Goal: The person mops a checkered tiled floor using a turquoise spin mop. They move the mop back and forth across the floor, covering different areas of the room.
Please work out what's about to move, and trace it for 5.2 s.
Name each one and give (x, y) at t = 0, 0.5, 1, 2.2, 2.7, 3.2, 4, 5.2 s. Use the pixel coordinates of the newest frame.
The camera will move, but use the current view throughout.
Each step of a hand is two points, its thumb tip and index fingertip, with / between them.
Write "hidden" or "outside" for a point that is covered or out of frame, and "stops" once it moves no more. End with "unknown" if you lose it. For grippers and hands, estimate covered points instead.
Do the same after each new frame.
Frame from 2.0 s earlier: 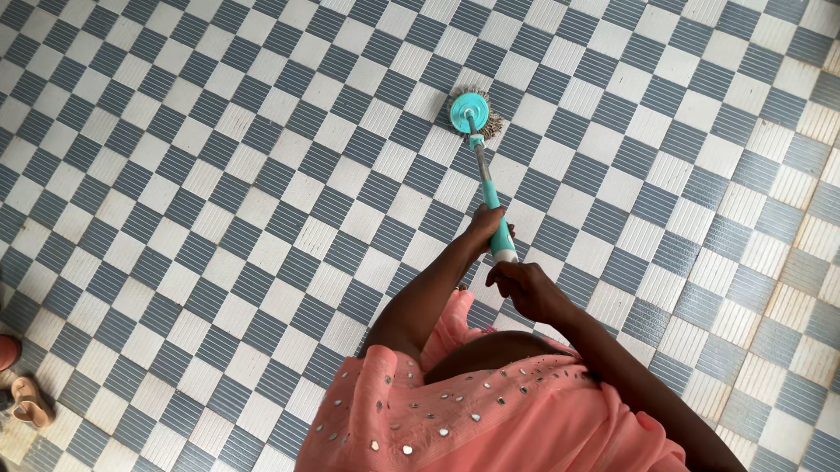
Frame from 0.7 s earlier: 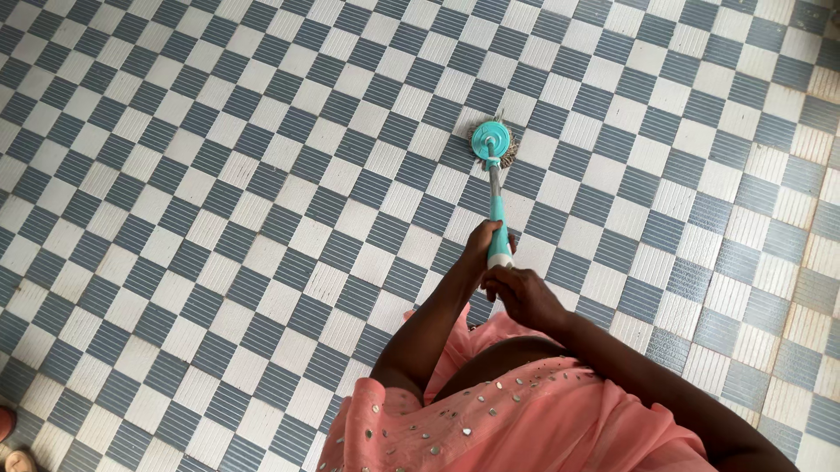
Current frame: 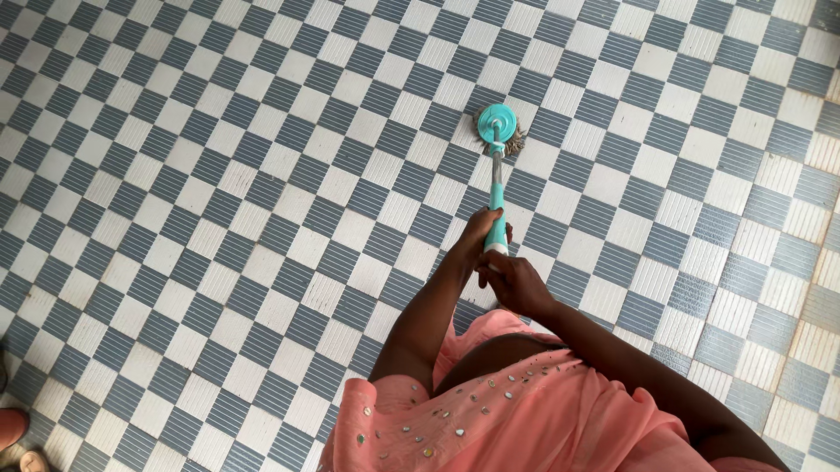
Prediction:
turquoise spin mop: (497, 178) (507, 156) (518, 138) (470, 89) (443, 69) (427, 49) (409, 47) (385, 34)
left hand: (501, 209)/(502, 213) (508, 195)/(509, 199) (524, 174)/(525, 181) (487, 129)/(489, 136) (465, 112)/(468, 117) (458, 92)/(459, 97) (441, 95)/(445, 101) (418, 77)/(421, 84)
right hand: (483, 271)/(480, 269) (511, 255)/(502, 247) (549, 229)/(541, 226) (483, 153)/(480, 157) (451, 128)/(449, 133) (444, 111)/(438, 118) (425, 108)/(421, 112) (401, 85)/(395, 83)

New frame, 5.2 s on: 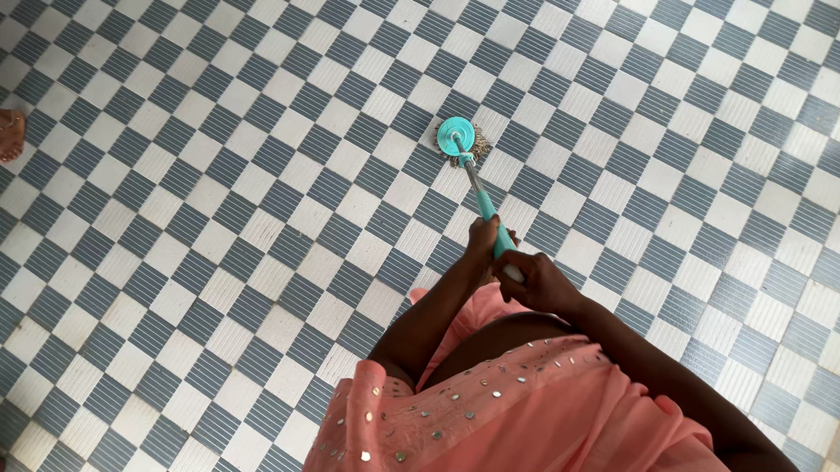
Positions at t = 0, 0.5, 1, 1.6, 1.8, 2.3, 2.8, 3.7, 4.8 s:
turquoise spin mop: (478, 187) (473, 143) (482, 93) (486, 64) (485, 48) (478, 14) outside (493, 1) (527, 16)
left hand: (496, 218)/(496, 222) (479, 173)/(483, 180) (486, 139)/(486, 142) (486, 112)/(483, 116) (482, 101)/(482, 106) (485, 67)/(483, 78) (491, 49)/(489, 55) (503, 59)/(500, 67) (538, 76)/(534, 83)
right hand: (504, 280)/(497, 275) (485, 218)/(481, 214) (494, 169)/(493, 168) (499, 131)/(487, 128) (483, 101)/(475, 95) (461, 53)/(455, 60) (457, 37)/(447, 41) (452, 23)/(448, 24) (496, 30)/(489, 30)

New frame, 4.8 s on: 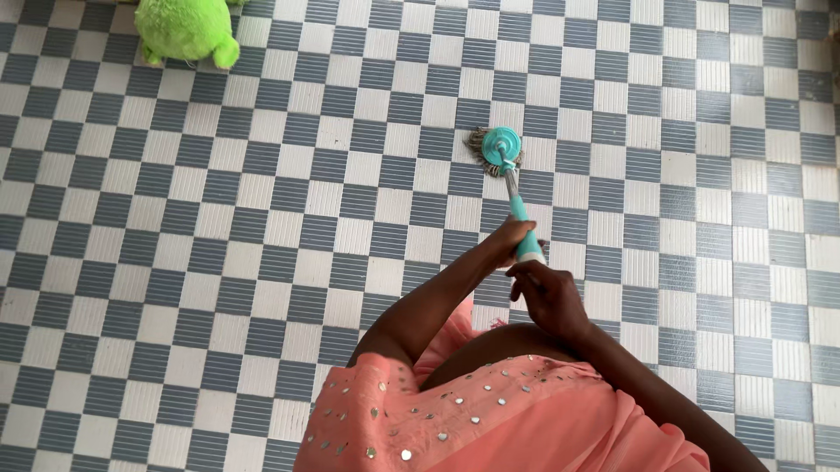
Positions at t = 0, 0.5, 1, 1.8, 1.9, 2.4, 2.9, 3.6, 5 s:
turquoise spin mop: (514, 194) (530, 191) (543, 191) (557, 195) (560, 196) (571, 181) (594, 148) (634, 101) (637, 10)
left hand: (535, 221)/(527, 217) (544, 228)/(533, 219) (548, 228)/(536, 218) (572, 225)/(561, 224) (574, 227)/(562, 224) (573, 210)/(568, 213) (590, 185)/(582, 187) (619, 144)/(610, 151) (630, 66)/(618, 80)
right hand: (522, 278)/(512, 275) (535, 284)/(521, 276) (525, 283)/(517, 282) (564, 278)/(549, 264) (564, 279)/(550, 266) (567, 254)/(559, 240) (576, 221)/(573, 215) (641, 150)/(636, 146) (626, 30)/(623, 26)

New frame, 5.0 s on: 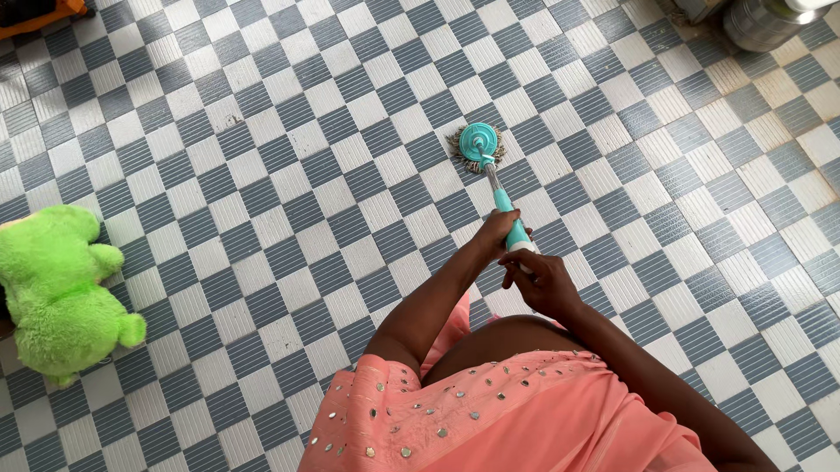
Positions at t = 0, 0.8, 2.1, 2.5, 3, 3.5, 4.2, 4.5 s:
turquoise spin mop: (497, 187) (520, 184) (572, 194) (550, 170) (554, 162) (576, 118) (561, 75) (539, 65)
left hand: (518, 209)/(514, 215) (540, 222)/(522, 209) (602, 243)/(576, 229) (568, 199)/(559, 200) (571, 204)/(562, 206) (594, 166)/(582, 161) (579, 122)/(567, 118) (567, 111)/(546, 110)
right hand: (508, 268)/(502, 261) (514, 268)/(507, 263) (595, 284)/(589, 277) (555, 228)/(554, 218) (563, 226)/(555, 229) (609, 183)/(597, 189) (598, 134)/(585, 143) (586, 122)/(576, 133)

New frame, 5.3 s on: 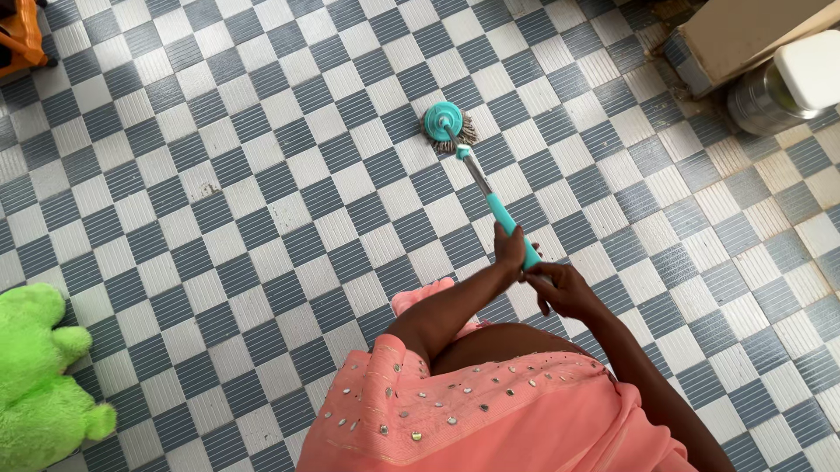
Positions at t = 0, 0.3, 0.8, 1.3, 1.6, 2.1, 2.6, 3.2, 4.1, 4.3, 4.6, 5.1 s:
turquoise spin mop: (486, 187) (472, 176) (455, 171) (446, 170) (437, 191) (418, 161) (400, 167) (388, 173) (459, 147) (470, 134) (496, 141) (545, 130)
left hand: (519, 226)/(503, 219) (503, 220)/(484, 213) (483, 193)/(476, 193) (474, 188)/(465, 186) (469, 212)/(457, 210) (451, 170)/(444, 169) (433, 176)/(429, 181) (423, 183)/(416, 182) (485, 155)/(477, 164) (489, 153)/(481, 157) (514, 164)/(502, 163) (552, 168)/(542, 160)
right hand: (528, 276)/(521, 281) (507, 276)/(501, 276) (480, 268)/(481, 269) (487, 253)/(482, 248) (508, 269)/(501, 247) (485, 213)/(490, 200) (457, 239)/(461, 229) (435, 258)/(445, 248) (456, 232)/(471, 232) (470, 218)/(483, 221) (489, 216)/(502, 217) (536, 212)/(548, 216)

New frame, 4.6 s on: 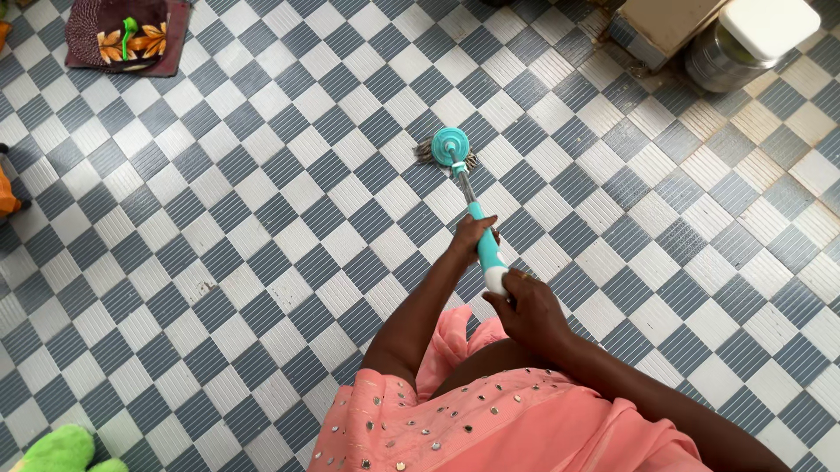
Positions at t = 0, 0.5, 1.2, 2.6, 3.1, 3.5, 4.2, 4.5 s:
turquoise spin mop: (472, 203) (517, 176) (581, 150) (640, 117) (660, 142) (671, 185) (721, 206) (713, 211)
left hand: (496, 213)/(484, 211) (535, 205)/(523, 197) (585, 183)/(573, 175) (636, 166)/(625, 149) (645, 189)/(639, 176) (650, 233)/(638, 209) (704, 245)/(687, 238) (670, 251)/(666, 243)
right hand: (487, 296)/(500, 291) (533, 272)/(545, 271) (577, 235)/(590, 238) (610, 176)/(610, 194) (620, 186)/(612, 203) (630, 220)/(623, 241) (695, 235)/(689, 239) (651, 235)/(648, 246)

